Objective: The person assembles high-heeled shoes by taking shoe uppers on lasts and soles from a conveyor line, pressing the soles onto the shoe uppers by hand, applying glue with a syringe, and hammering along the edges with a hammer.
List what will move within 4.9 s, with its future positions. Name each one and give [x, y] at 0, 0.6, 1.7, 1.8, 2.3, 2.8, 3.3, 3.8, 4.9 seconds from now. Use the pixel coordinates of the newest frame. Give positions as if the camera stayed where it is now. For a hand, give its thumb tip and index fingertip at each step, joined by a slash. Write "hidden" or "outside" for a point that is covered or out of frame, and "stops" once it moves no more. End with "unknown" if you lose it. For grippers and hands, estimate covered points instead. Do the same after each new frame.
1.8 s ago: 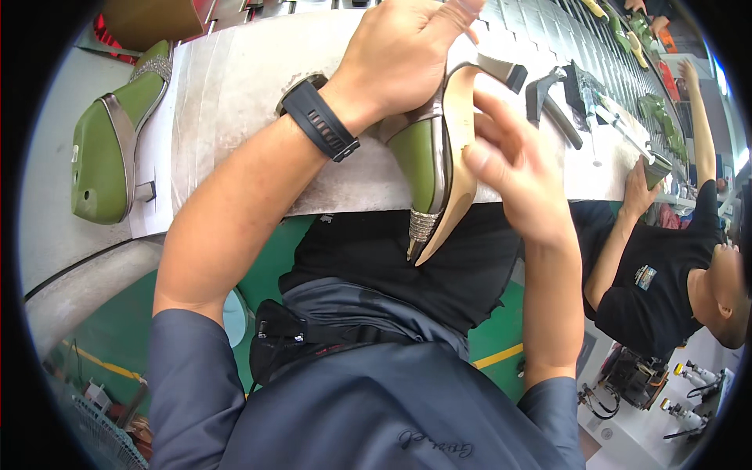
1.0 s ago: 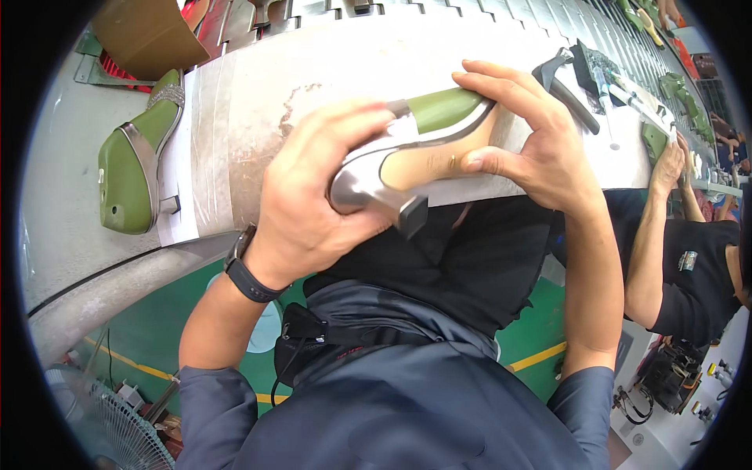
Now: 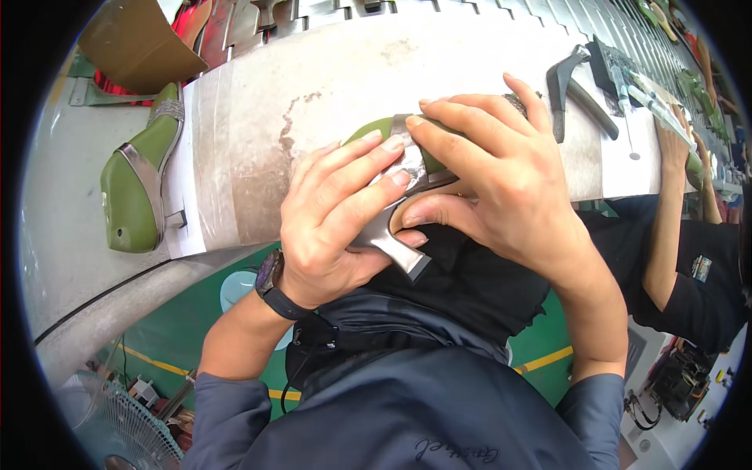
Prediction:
silver high-heeled shoe on green last: [414, 159] [422, 153] [435, 153] [440, 154] [459, 155] [472, 139] [480, 143] [476, 149] [447, 136]
dark cobbler's hammer: [569, 82] [569, 82] [560, 84] [553, 89] [584, 185] [600, 145] [611, 101] [532, 248] [562, 203]
left hand: [419, 231]/[403, 168] [431, 251]/[407, 148] [446, 165]/[448, 64] [471, 163]/[489, 53] [470, 176]/[509, 72] [457, 191]/[501, 72] [459, 192]/[498, 71] [463, 185]/[498, 66] [489, 125]/[468, 87]
right hand: [423, 206]/[420, 121] [462, 184]/[451, 97] [575, 108]/[563, 68] [568, 115]/[553, 72] [554, 174]/[551, 138] [563, 148]/[548, 109] [565, 94]/[549, 73] [495, 211]/[504, 169] [510, 207]/[510, 163]

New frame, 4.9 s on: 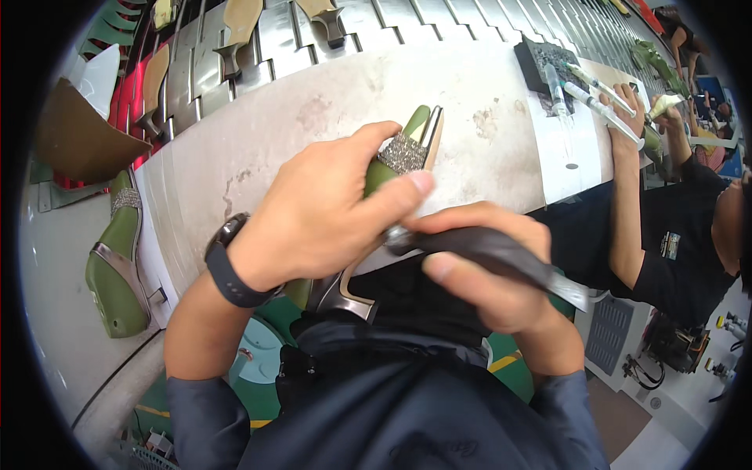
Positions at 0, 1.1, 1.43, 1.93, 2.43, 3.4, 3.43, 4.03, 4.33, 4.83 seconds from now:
silver high-heeled shoe on green last: [374, 194] [390, 182] [380, 154] [383, 259] [324, 232] [328, 210] [328, 211] [335, 210] [335, 204] [340, 204]
dark cobbler's hammer: [488, 249] [510, 139] [535, 172] [646, 402] [482, 307] [479, 316] [480, 323] [480, 331] [479, 298] [456, 166]
left hand: [411, 179]/[392, 134] [420, 191]/[394, 113] [434, 204]/[424, 11] [416, 256]/[498, 141] [400, 296]/[331, 258] [370, 269]/[368, 252] [371, 269]/[368, 252] [371, 267]/[370, 252] [381, 286]/[375, 261] [389, 287]/[382, 267]
right hand: [436, 262]/[432, 221] [468, 116]/[462, 114] [486, 149]/[481, 127] [568, 462]/[621, 303] [437, 304]/[433, 276] [435, 316]/[423, 288] [432, 321]/[421, 297] [443, 339]/[444, 298] [432, 308]/[432, 266] [410, 181]/[402, 162]

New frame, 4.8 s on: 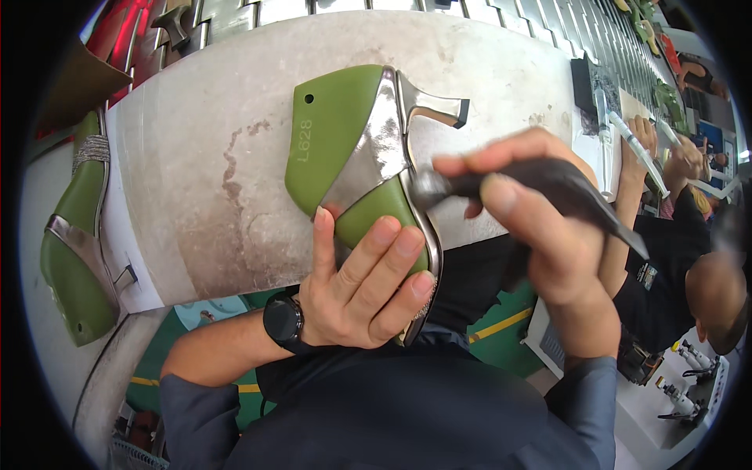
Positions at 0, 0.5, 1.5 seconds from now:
dark cobbler's hammer: [543, 182] [527, 166] [523, 136]
right hand: [496, 185]/[474, 155] [554, 125]/[506, 126] [499, 67]/[469, 109]

